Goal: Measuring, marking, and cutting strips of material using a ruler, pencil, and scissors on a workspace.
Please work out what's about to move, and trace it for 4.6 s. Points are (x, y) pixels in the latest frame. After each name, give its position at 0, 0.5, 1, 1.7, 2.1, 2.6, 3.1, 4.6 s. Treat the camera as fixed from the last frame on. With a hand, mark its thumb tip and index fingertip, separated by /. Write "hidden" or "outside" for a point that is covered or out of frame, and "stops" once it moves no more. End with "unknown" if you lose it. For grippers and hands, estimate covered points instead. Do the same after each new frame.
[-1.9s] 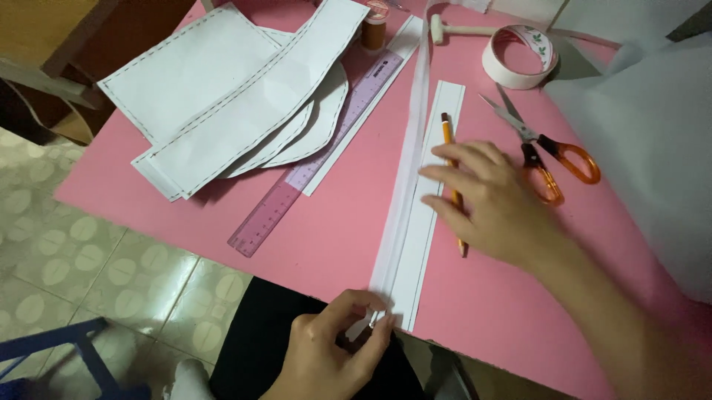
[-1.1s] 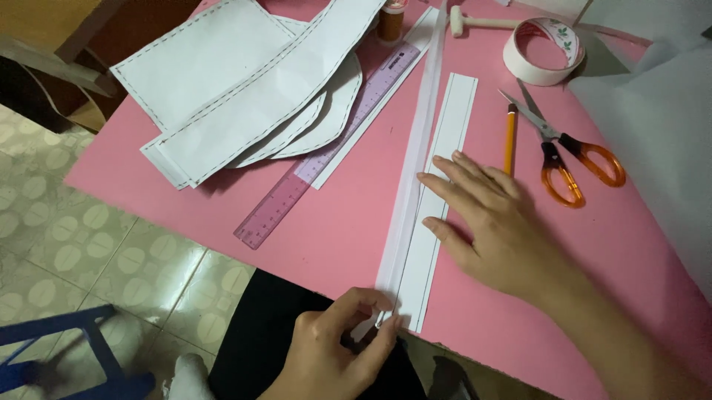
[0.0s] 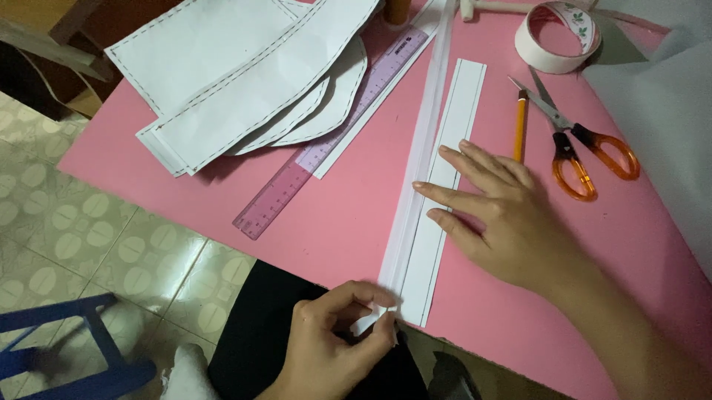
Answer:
left hand: (391, 316)/(397, 309) (389, 312)/(395, 298) (393, 312)/(400, 281) (400, 314)/(402, 277) (399, 314)/(403, 277) (400, 320)/(404, 288) (414, 336)/(397, 294) (398, 313)/(407, 307)
right hand: (437, 216)/(414, 188) (438, 216)/(415, 191) (437, 220)/(419, 179) (434, 222)/(428, 187) (420, 243)/(428, 184) (412, 255)/(427, 185) stops

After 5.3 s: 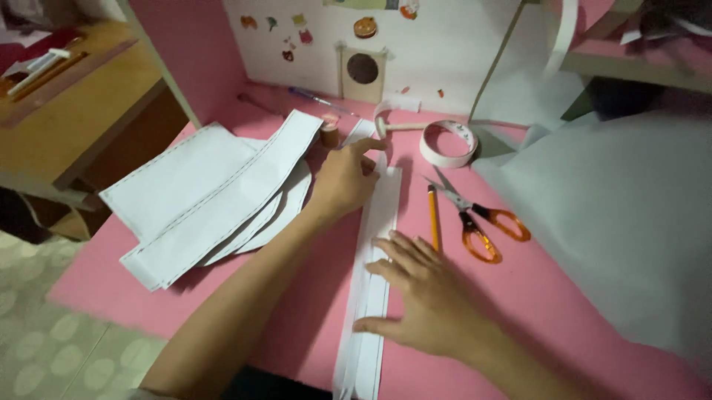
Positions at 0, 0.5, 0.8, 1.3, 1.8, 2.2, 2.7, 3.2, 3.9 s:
left hand: (368, 173)/(386, 148) (370, 163)/(384, 161) (376, 165)/(385, 162) (379, 170)/(380, 169) (383, 170)/(386, 159) (381, 168)/(391, 166) (366, 189)/(381, 171) (370, 192)/(356, 196) (373, 229)/(382, 171)
right hand: (355, 330)/(367, 267) (354, 325)/(370, 269) (355, 325)/(369, 270) (354, 326)/(368, 270) (355, 326)/(363, 269) (355, 328)/(362, 269) (356, 328)/(363, 265) (360, 314)/(366, 251) (362, 310)/(366, 259)

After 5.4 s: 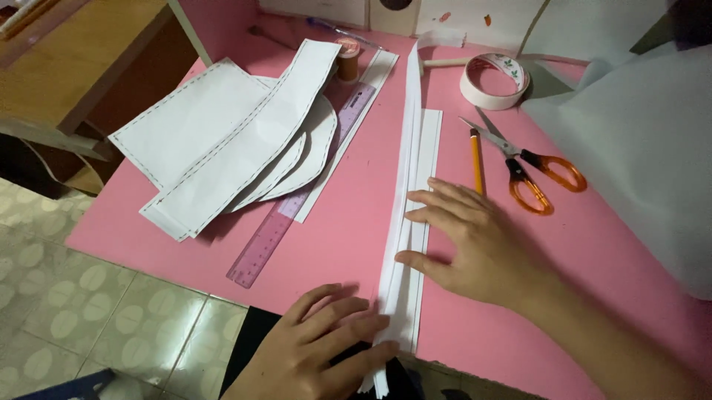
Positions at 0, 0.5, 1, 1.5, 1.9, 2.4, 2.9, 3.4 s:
white zipper: (403, 202) (404, 202) (402, 198) (250, 15) (267, 52) (264, 64) stops
white paper pattern strip: (418, 228) (418, 228) (418, 228) (418, 228) (418, 228) (418, 228) (418, 228) (411, 169)
large grey fabric sheet: (645, 161) (645, 161) (645, 161) (645, 161) (645, 161) (645, 161) (645, 161) outside
left hand: (387, 357)/(396, 344) (379, 351)/(390, 338) (383, 359)/(391, 345) (85, 0)/(85, 12) (319, 140)/(331, 101) (312, 121)/(328, 85) (400, 340)/(443, 301) (425, 245)/(447, 205)
right hand: (403, 261)/(410, 219) (398, 268)/(408, 219) (400, 266)/(402, 200) (406, 253)/(404, 212) (403, 246)/(398, 209) (391, 319)/(398, 250) (697, 289)/outside outside

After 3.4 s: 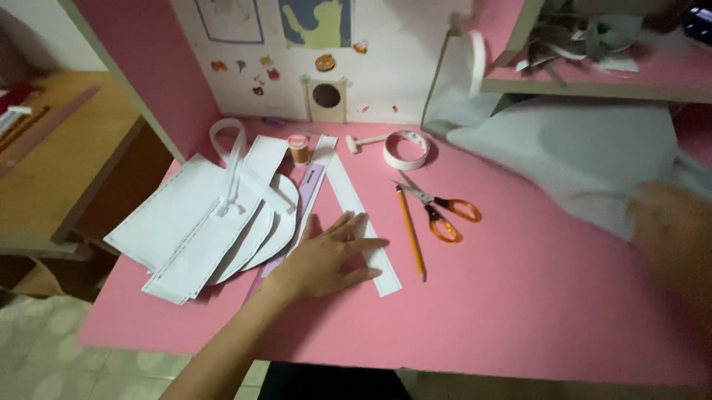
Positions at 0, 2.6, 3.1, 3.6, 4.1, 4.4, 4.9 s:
white paper pattern strip: (358, 220) (374, 217) stops
large grey fabric sheet: (601, 172) (570, 276) (688, 299) (551, 285) (505, 269) (520, 260) (596, 236)
left hand: (376, 273)/(387, 242) (532, 388)/(529, 316) (503, 347)/(514, 315) (321, 312)/(287, 261) (261, 269)/(272, 288) (307, 263)/(302, 240) (468, 211)/(494, 224)
right hand: (629, 208)/(625, 219) (676, 268)/(693, 261) (691, 188)/(649, 135) (461, 210)/(400, 174) (627, 269)/(683, 246) (668, 226)/(681, 230) (519, 270)/(516, 224)

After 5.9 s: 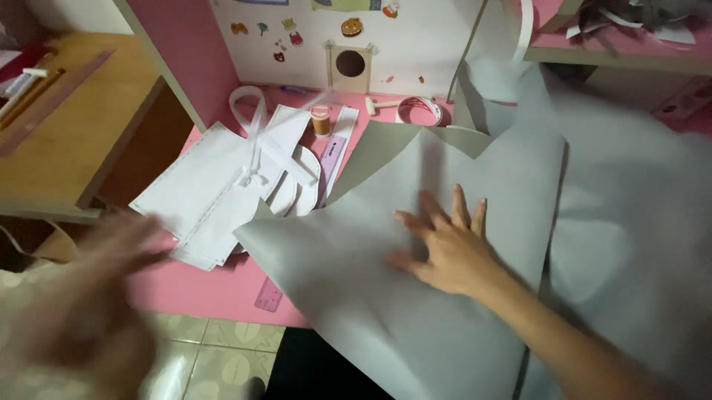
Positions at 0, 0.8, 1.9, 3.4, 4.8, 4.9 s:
white paper pattern strip: (387, 261) (406, 229) (353, 231) (336, 242) (515, 198) (519, 192)
large grey fabric sheet: (501, 261) (518, 266) (488, 252) (488, 252) (579, 301) (582, 303)
orange-handled scissors: (434, 183) (434, 183) (434, 183) (434, 183) (434, 183) (421, 210)
piece of white tape: (526, 29) (526, 29) (528, 32) (329, 141) (682, 155) (688, 146)
left hand: (190, 315)/(194, 287) (364, 289)/(369, 259) (360, 247)/(366, 205) (336, 172)/(345, 170) (453, 148)/(650, 173) (452, 142)/(652, 164)
right hand: (394, 258)/(400, 213) (575, 244)/(598, 205) (514, 49)/(524, 48) (437, 212)/(422, 197) (438, 231)/(440, 244) (424, 227)/(434, 240)

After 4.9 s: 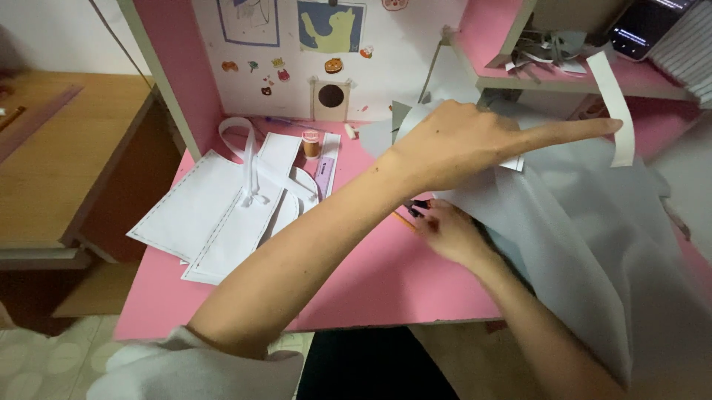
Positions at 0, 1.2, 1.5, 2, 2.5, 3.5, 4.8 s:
white paper pattern strip: (512, 163) (376, 218) (376, 218) (382, 187) (379, 232) stops
large grey fabric sheet: (567, 233) (469, 236) stops
orange-handled scissors: (417, 207) (489, 222) (460, 159) (457, 157) (426, 130) (378, 173) (372, 186)
piece of white tape: (616, 108) (392, 205) (365, 195) (314, 147) (352, 126) (349, 137) (346, 133)
left hand: (467, 129)/(596, 127) (370, 286)/(393, 211) (384, 278)/(380, 198) (351, 224)/(321, 158) (355, 139)/(353, 135) (342, 128)/(311, 110) (343, 128)/(313, 111)
right hand: (420, 222)/(429, 233) (505, 238)/(490, 247) (503, 173)/(490, 192) (457, 180)/(463, 178) (424, 158)/(426, 142) (389, 193)/(371, 185) (378, 215)/(368, 194)

